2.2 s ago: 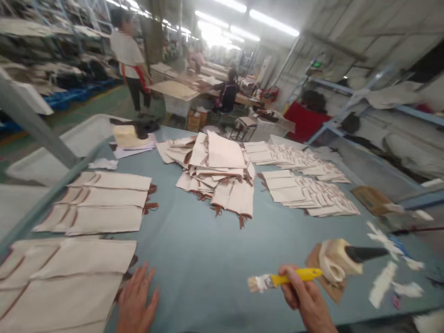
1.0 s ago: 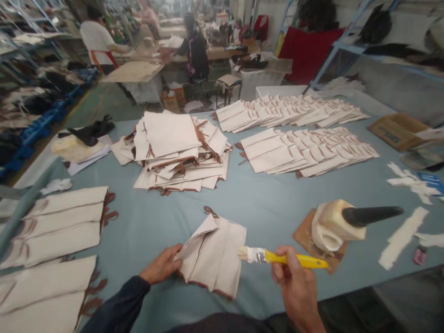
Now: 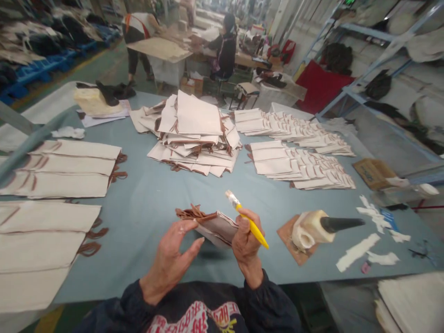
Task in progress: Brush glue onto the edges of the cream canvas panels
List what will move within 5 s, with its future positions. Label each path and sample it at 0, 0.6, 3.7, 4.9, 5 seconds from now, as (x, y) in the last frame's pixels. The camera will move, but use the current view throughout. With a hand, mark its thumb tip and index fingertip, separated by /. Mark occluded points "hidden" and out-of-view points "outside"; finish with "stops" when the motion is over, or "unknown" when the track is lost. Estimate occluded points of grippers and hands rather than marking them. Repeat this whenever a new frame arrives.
yellow-handled glue brush: (248, 219) (256, 247) (338, 284) (260, 279) (257, 279)
cream canvas panel with brown trim: (216, 228) (258, 282) (288, 273) hidden hidden
left hand: (196, 235)/(195, 224) (220, 258)/(215, 269) (210, 252)/(206, 253) (185, 273)/(192, 283) (186, 273)/(194, 280)
right hand: (244, 220)/(238, 213) (252, 251)/(243, 238) (344, 274)/(335, 274) (266, 263)/(250, 273) (264, 265)/(248, 275)

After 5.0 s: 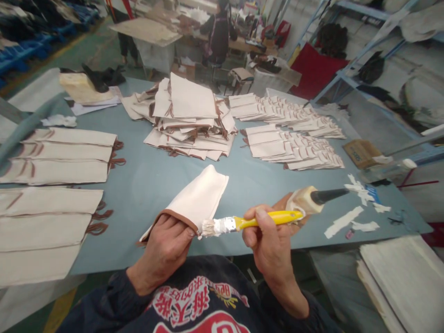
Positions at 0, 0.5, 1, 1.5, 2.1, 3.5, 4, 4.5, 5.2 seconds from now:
yellow-handled glue brush: (251, 222) (243, 239) (238, 240) (257, 224) (262, 218) (217, 194) (236, 179) (242, 248) (252, 226)
cream canvas panel with brown trim: (191, 204) (193, 207) (192, 210) (212, 228) (210, 232) (196, 228) (202, 220) (193, 217) (200, 217)
left hand: (189, 227)/(197, 235) (189, 231)/(197, 240) (188, 230)/(195, 240) (195, 225)/(202, 224) (202, 226)/(204, 226) (191, 223)/(201, 213) (192, 236)/(194, 247) (188, 231)/(190, 244) (189, 227)/(193, 240)
right hand: (256, 210)/(244, 223) (247, 219)/(234, 235) (244, 220)/(231, 235) (270, 209)/(256, 221) (269, 208)/(252, 214) (213, 195)/(206, 188) (237, 178)/(230, 175) (236, 253)/(224, 254) (246, 226)/(230, 222)

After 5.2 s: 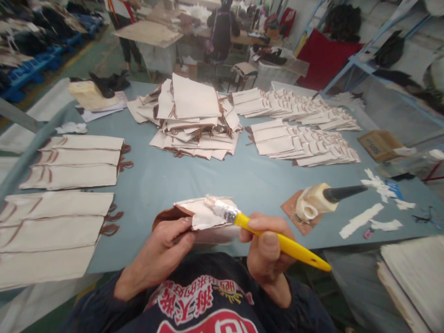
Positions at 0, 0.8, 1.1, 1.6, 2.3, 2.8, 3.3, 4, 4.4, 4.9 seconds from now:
yellow-handled glue brush: (259, 230) (267, 197) (289, 234) (291, 256) (255, 213) (245, 198) (241, 205) (249, 219) (242, 243) (235, 249)
cream canvas panel with brown trim: (205, 220) (219, 233) (224, 247) (220, 251) (214, 242) (205, 244) (202, 227) (200, 229) (198, 230) (196, 229)
left hand: (194, 231)/(199, 243) (203, 238)/(217, 230) (203, 246)/(218, 218) (203, 252)/(219, 219) (200, 242)/(215, 213) (198, 238)/(211, 223) (189, 219)/(195, 227) (184, 237)/(191, 246) (185, 241)/(187, 257) (186, 243)/(188, 262)
right hand: (253, 231)/(236, 226) (270, 193)/(254, 194) (287, 227)/(267, 232) (272, 248)/(252, 249) (242, 212)/(230, 211) (241, 197)/(233, 195) (243, 202)/(233, 201) (253, 216)/(236, 223) (231, 252)/(218, 257) (231, 254)/(216, 263)

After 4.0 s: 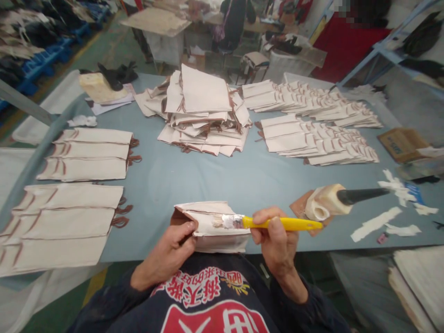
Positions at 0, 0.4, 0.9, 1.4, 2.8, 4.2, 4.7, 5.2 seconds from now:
yellow-handled glue brush: (266, 223) (264, 251) (257, 257) (279, 259) (307, 238) (251, 211) (274, 197) (287, 265)
cream canvas panel with brown trim: (212, 228) (211, 229) (208, 228) (217, 240) (247, 252) (229, 245) (238, 227) (217, 230)
left hand: (195, 235)/(202, 244) (197, 240)/(199, 256) (199, 242)/(200, 261) (202, 247)/(207, 264) (235, 234)/(235, 228) (230, 239)/(232, 229) (217, 245)/(225, 249) (209, 236)/(210, 250)
right hand: (272, 219)/(252, 226) (254, 261)/(237, 263) (255, 264)/(235, 269) (273, 261)/(245, 257) (325, 228)/(292, 234) (248, 212)/(241, 206) (269, 194)/(259, 190) (278, 264)/(258, 262)

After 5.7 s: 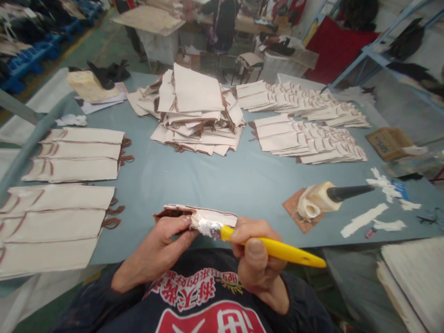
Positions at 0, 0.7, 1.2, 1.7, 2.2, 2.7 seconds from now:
yellow-handled glue brush: (253, 241) (262, 226) (263, 241) (280, 246) (297, 251) hidden
cream canvas panel with brown trim: (200, 220) (219, 234) (219, 249) (219, 256) (225, 246) (214, 237)
left hand: (201, 228)/(212, 234) (207, 228)/(216, 230) (210, 241)/(217, 243) (206, 245)/(216, 237) (199, 241)/(207, 230) (194, 234)/(198, 236)
right hand: (252, 238)/(232, 240) (269, 219)/(249, 224) (267, 252)/(247, 246) unknown

